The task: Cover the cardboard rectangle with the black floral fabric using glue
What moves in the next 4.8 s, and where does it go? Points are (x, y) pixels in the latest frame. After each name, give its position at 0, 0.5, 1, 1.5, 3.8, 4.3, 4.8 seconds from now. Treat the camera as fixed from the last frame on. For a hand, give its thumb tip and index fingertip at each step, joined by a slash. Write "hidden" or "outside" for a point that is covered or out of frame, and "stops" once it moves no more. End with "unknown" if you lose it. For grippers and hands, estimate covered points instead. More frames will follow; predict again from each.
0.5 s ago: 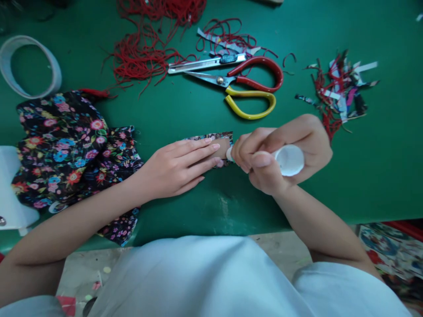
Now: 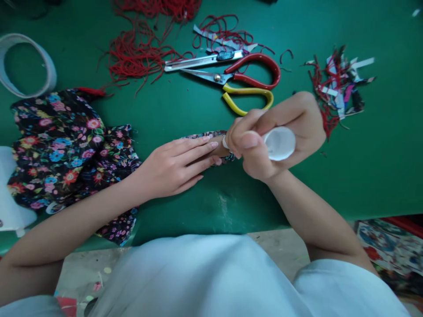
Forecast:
green and white glue stick: (270, 144) (267, 159) (279, 129) hidden (347, 84) (342, 84) (342, 84)
left hand: (203, 174)/(217, 158) (202, 174)/(217, 159) (202, 173)/(218, 158) (199, 168)/(216, 159) stops
right hand: (226, 137)/(263, 144) (219, 162)/(258, 167) (306, 108)/(303, 122) unknown

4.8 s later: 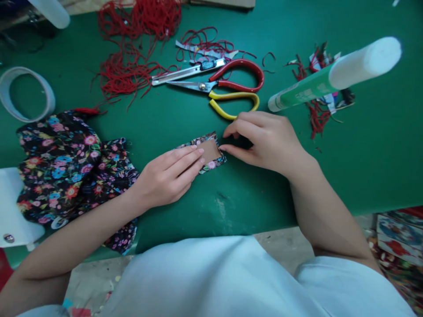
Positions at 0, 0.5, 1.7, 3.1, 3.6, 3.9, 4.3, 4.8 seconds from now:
cardboard rectangle backed with floral fabric: (206, 154) (202, 153) (193, 183) (193, 206) (198, 208) (199, 218) (195, 217) (195, 216)
left hand: (191, 174)/(205, 162) (189, 174)/(210, 162) (192, 167)/(194, 157) (193, 182)/(191, 178) (188, 186)/(185, 171) (197, 183)/(180, 197) (191, 186)/(172, 196) (191, 187)/(171, 196)
right hand: (221, 143)/(222, 137) (222, 147)/(220, 151) (196, 166)/(200, 161) (202, 173)/(205, 183) (204, 176)/(208, 183) (202, 190)/(203, 197) (197, 194)/(199, 186) (189, 187)/(200, 194)

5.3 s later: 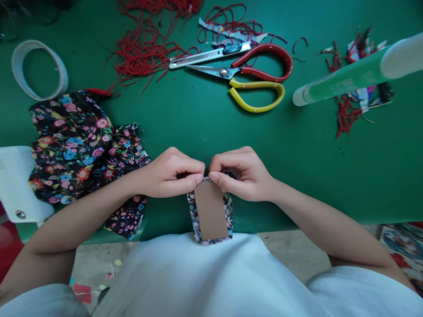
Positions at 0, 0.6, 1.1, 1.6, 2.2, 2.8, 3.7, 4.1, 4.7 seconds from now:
cardboard rectangle backed with floral fabric: (211, 210) (215, 211) (218, 220) (219, 222) (223, 222) (221, 218) (214, 213) (211, 208) (222, 169)
left hand: (204, 176)/(182, 185) (206, 173)/(182, 186) (203, 182)/(179, 187) (207, 186)/(185, 195) (204, 189)/(185, 198) (206, 189)/(185, 195) (203, 183)/(178, 188) (204, 176)/(180, 186) (197, 149)/(184, 170)
right hand: (205, 175)/(219, 185) (206, 175)/(219, 186) (207, 181)/(222, 190) (211, 186)/(228, 195) (216, 187)/(235, 195) (215, 186)/(233, 194) (220, 183)/(232, 191) (219, 177)/(229, 187) (231, 178)/(235, 177)

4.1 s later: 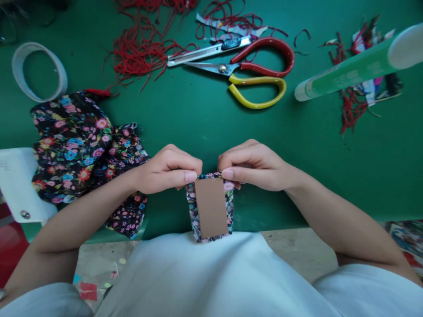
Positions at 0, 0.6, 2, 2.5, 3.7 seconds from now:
cardboard rectangle backed with floral fabric: (211, 207) (223, 167) (224, 153) (226, 152) (229, 147)
left hand: (203, 175)/(180, 185) (196, 148)/(184, 169) (196, 141)/(204, 139) (198, 141)/(198, 143) (199, 146)/(199, 131)
right hand: (219, 175)/(230, 186) (231, 176)/(236, 175) (233, 138)/(223, 140) (238, 136)/(231, 145) (236, 134)/(232, 131)

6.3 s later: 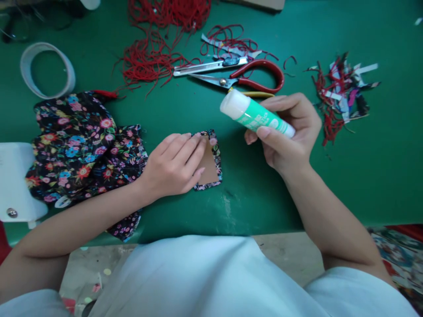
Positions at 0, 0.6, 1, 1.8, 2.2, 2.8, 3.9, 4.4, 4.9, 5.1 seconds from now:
green and white glue stick: (256, 116) (278, 113) (262, 121) (227, 125) (230, 148) (231, 196) (251, 142) (253, 139) (213, 111) (199, 105)
left hand: (202, 168)/(210, 139) (197, 172)/(205, 146) (198, 178)/(204, 146) (197, 176)/(202, 148) (196, 174)/(203, 146) (195, 172)/(201, 147) (192, 170)/(201, 141) (191, 170)/(200, 142) (195, 173)/(199, 142) (196, 174)/(198, 142)
right hand: (250, 133)/(265, 116) (299, 94)/(272, 91) (248, 125)/(245, 105) (202, 145)/(209, 125) (205, 158)/(214, 144) (209, 195)/(212, 186) (299, 113)/(249, 105) (294, 97)/(264, 110) unknown

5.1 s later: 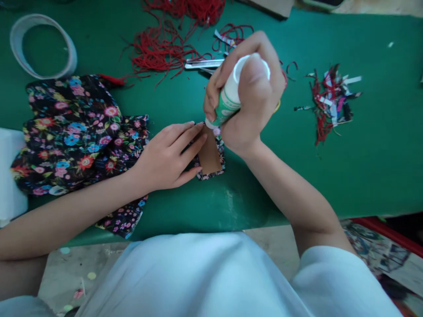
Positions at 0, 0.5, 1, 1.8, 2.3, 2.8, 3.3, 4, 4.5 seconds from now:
green and white glue stick: (233, 93) (241, 104) (241, 108) (237, 105) (234, 120) (231, 120) (236, 147) (242, 180) (232, 120)
right hand: (244, 59)/(219, 87) (252, 89)/(217, 97) (257, 97)/(224, 110) (250, 78)/(231, 104) (247, 103)/(226, 117) (235, 109)/(218, 118) (246, 147)/(226, 146) (249, 192)/(232, 180) (243, 114)/(219, 119)

